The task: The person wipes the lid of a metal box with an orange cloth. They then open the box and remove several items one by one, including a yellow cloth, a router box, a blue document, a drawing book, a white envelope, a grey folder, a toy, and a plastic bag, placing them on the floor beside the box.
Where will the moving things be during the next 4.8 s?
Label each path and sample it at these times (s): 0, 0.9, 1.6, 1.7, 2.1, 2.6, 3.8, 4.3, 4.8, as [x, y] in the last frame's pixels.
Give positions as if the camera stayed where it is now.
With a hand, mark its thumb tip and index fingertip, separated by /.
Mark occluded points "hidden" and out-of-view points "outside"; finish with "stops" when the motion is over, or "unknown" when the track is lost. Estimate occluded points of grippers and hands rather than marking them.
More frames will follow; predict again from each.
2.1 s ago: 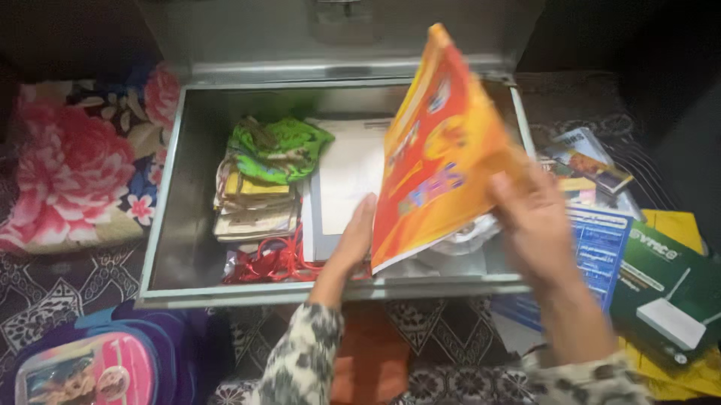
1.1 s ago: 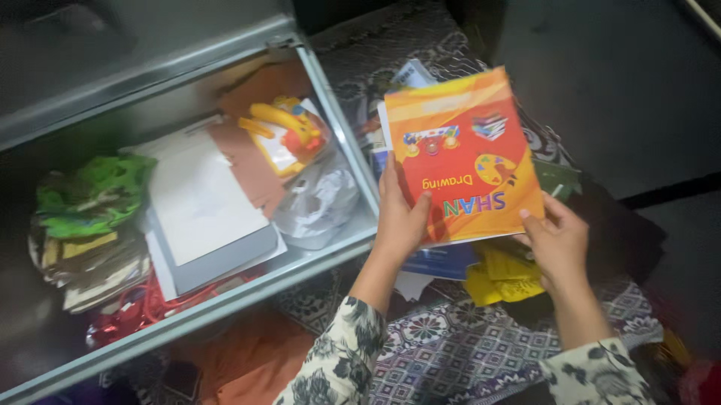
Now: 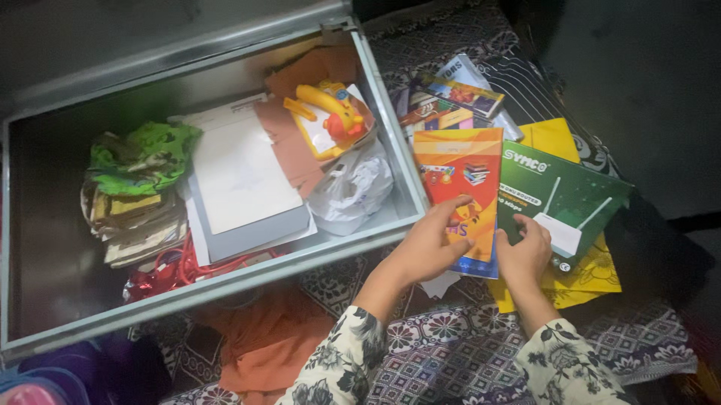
white clinic envelope: [242, 166] [242, 166] [242, 166] [242, 166] [241, 177] [238, 188] [213, 143] [353, 134] [420, 165]
left hand: [469, 245]/[467, 198] [230, 207]/[215, 188] [229, 234]/[194, 216] [228, 234]/[193, 215] [219, 229]/[190, 218] [211, 229]/[181, 224] [84, 207]/[109, 204] [281, 217]/[264, 195] [365, 216]/[333, 191]
right hand: [501, 233]/[517, 218] [309, 204]/[307, 181] [264, 229]/[275, 201] [262, 234]/[274, 202] [259, 230]/[275, 200] [270, 223]/[285, 208] [230, 188]/[228, 169] [388, 193]/[396, 154] [490, 228]/[491, 189]

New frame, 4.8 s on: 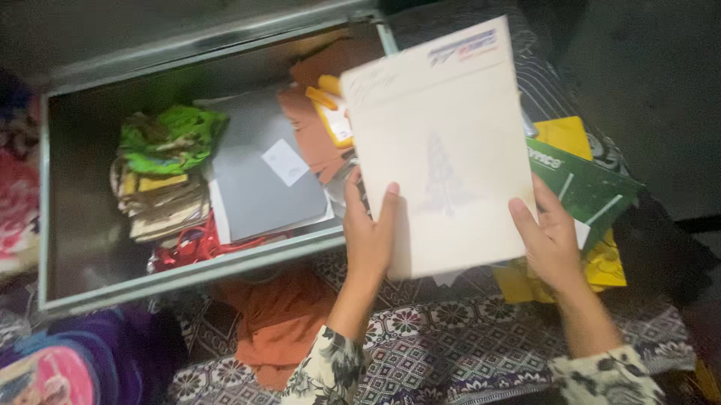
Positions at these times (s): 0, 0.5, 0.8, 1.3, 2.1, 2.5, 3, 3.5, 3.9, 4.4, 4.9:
white clinic envelope: [439, 152] [377, 272] [361, 292] [377, 334] [390, 325] stops
left hand: [391, 190]/[360, 168] [266, 265]/[242, 250] [244, 340]/[234, 325] outside/[266, 388] outside/[307, 384] [298, 396]/[272, 360] [267, 254]/[247, 227] [268, 220]/[240, 194] [247, 204]/[221, 186] [238, 198]/[196, 196] [242, 194]/[231, 198]
right hand: [510, 205]/[511, 171] [449, 237]/[442, 218] [436, 275]/[425, 260] [413, 348]/[424, 315] [428, 360]/[448, 325] [406, 338]/[414, 311] [385, 220]/[385, 191] [338, 188]/[332, 162] [305, 190]/[298, 169] [302, 185]/[299, 161] [302, 187]/[298, 162]

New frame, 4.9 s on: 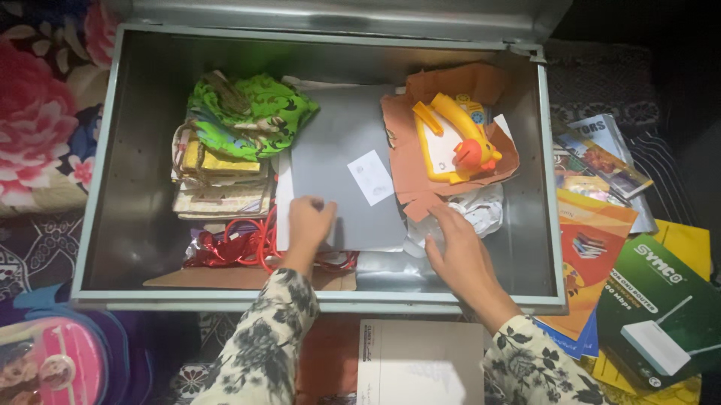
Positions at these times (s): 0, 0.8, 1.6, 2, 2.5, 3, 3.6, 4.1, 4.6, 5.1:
grey folder with white label: [344, 169] [348, 170] [354, 154] [431, 187] [677, 260] outside [626, 301] stops
left hand: [333, 206]/[315, 203] [324, 194]/[303, 193] [289, 217]/[288, 198] [373, 262]/[363, 228] [581, 298]/[557, 254] [605, 277]/[573, 244] [636, 306]/[590, 270] [598, 265]/[583, 242] [468, 204]/[457, 190] [435, 191]/[400, 169]
right hand: [429, 240]/[433, 209] [428, 246]/[433, 212] [469, 227]/[439, 218] [521, 293]/[517, 248] outside outside [696, 336]/[711, 326] [685, 289]/[693, 271] [543, 213]/[547, 201] [508, 170]/[514, 164]

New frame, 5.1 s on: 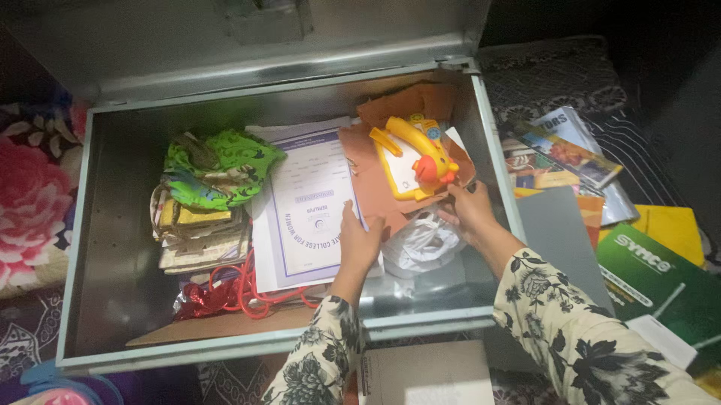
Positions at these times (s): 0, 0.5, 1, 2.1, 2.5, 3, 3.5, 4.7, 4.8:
yellow toy in cardboard box: [415, 158] [416, 157] [416, 171] [413, 174] [447, 182] [608, 250] [610, 276] [567, 254] [569, 257]
left hand: [380, 218]/[346, 200] [385, 220]/[366, 196] [381, 227]/[379, 206] [374, 237]/[372, 214] [396, 270]/[392, 237] [563, 356]/[562, 310] [593, 343]/[595, 305] [613, 341]/[599, 295] [624, 354]/[610, 304]
right hand: [450, 186]/[459, 178] [455, 197]/[465, 179] [451, 227]/[467, 199] [449, 250]/[468, 209] [489, 279]/[502, 230] [657, 367]/[677, 311] [656, 364]/[671, 323] [583, 302]/[599, 278] [593, 301]/[602, 276]

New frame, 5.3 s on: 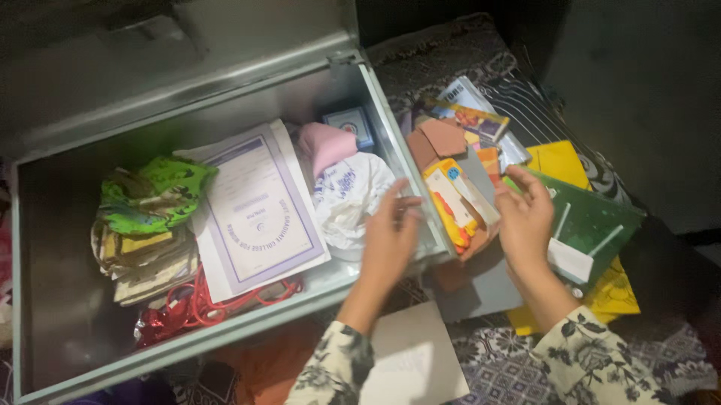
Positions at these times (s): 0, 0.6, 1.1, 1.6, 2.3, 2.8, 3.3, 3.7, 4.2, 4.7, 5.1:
white plastic bag: [351, 202] [348, 193] [350, 191] [346, 186] [344, 190] [351, 202] [330, 192] [294, 279] outside outside outside
left hand: [413, 213]/[407, 178] [322, 222]/[310, 201] [342, 220]/[335, 214] [328, 205]/[321, 209] [325, 193]/[328, 190] [295, 181]/[309, 179] [174, 141]/[217, 122] unknown
right hand: [502, 194]/[510, 169] [361, 230]/[363, 205] [360, 223]/[348, 198] [352, 219]/[354, 182] [370, 172]/[364, 179] [384, 149]/[360, 127] [381, 156]/[352, 64] unknown

